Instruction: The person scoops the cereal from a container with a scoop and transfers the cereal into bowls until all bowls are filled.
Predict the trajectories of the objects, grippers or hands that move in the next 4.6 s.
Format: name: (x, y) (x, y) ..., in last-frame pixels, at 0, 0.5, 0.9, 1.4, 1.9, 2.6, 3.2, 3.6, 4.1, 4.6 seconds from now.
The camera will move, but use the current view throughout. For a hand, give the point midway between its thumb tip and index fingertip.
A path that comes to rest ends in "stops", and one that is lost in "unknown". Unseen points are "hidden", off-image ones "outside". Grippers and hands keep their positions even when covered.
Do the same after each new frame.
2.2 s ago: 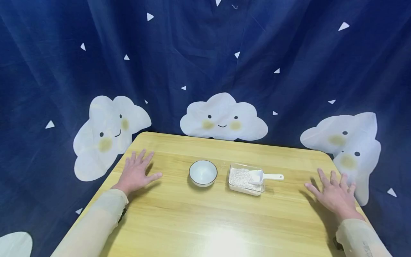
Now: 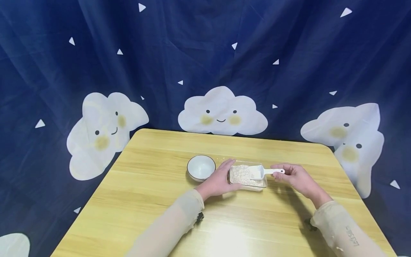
white plastic scoop: (263, 172) (264, 172) (265, 172) (266, 171) (266, 169) (268, 165) (268, 163) (267, 165) (265, 166) (260, 164)
left hand: (238, 172) (234, 172) (234, 172) (234, 173) (234, 173) (234, 173) (222, 174) (193, 165) (187, 168) (190, 166)
right hand: (272, 173) (273, 173) (274, 174) (277, 173) (276, 170) (280, 170) (281, 167) (280, 168) (277, 169) (272, 167)

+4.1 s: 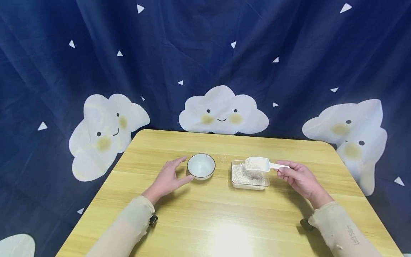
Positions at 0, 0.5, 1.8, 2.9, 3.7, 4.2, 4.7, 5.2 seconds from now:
white plastic scoop: (266, 165) (261, 163) (221, 160) (219, 160) (217, 161) (213, 161) (213, 162) (216, 163)
right hand: (279, 168) (274, 166) (228, 160) (226, 161) (222, 161) (218, 168) (219, 168) (225, 163)

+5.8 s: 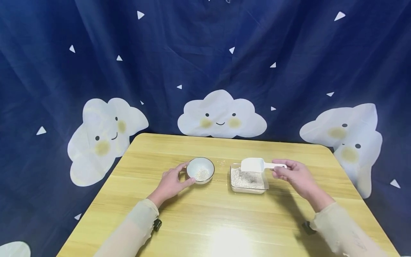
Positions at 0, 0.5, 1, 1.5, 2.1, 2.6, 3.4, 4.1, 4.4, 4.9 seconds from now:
white plastic scoop: (261, 165) (267, 173) (268, 173) (268, 173) (266, 175) (263, 176) (265, 175) (268, 169) (268, 168) (266, 162)
left hand: (191, 172) (208, 172) (231, 179) (234, 177) (233, 177) (233, 177) (233, 177) (233, 177) (231, 178) (196, 166)
right hand: (272, 167) (276, 172) (276, 173) (275, 172) (273, 175) (271, 177) (274, 177) (279, 173) (279, 172) (277, 165)

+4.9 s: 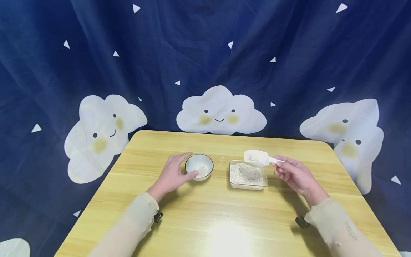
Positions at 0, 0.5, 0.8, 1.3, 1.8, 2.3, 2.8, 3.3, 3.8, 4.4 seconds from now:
white plastic scoop: (265, 158) (247, 154) (235, 154) (222, 156) (217, 159) (215, 159) (215, 159) (214, 159) (214, 159) (209, 160)
right hand: (276, 162) (258, 157) (245, 155) (231, 156) (223, 158) (221, 159) (220, 158) (220, 159) (219, 159) (214, 167)

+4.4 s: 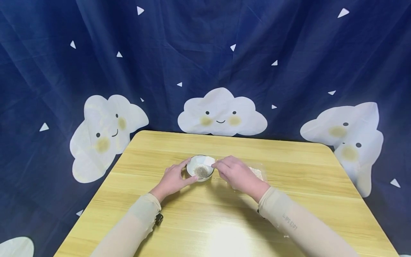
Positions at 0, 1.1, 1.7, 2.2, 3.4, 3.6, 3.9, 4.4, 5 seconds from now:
white plastic scoop: (210, 161) (259, 159) (272, 171) (270, 172) (262, 175) (260, 175) (257, 175) (252, 176) (263, 170)
left hand: (192, 169) (192, 169) (195, 167) (219, 176) (232, 176) stops
right hand: (216, 168) (267, 160) (281, 172) (279, 172) (271, 175) (269, 175) (265, 176) (261, 178) (272, 174)

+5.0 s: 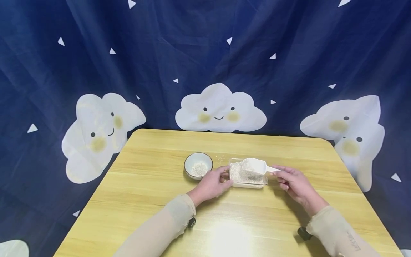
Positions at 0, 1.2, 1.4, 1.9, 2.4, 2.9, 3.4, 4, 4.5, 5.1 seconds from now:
white plastic scoop: (262, 168) (256, 157) (249, 154) (227, 152) (220, 155) (218, 156) (216, 156) (215, 157) stops
left hand: (231, 175) (203, 162) (190, 161) (189, 166) stops
right hand: (272, 171) (266, 161) (259, 158) (237, 153) (228, 156) (224, 157) (222, 156) (222, 156) (221, 156) (218, 158)

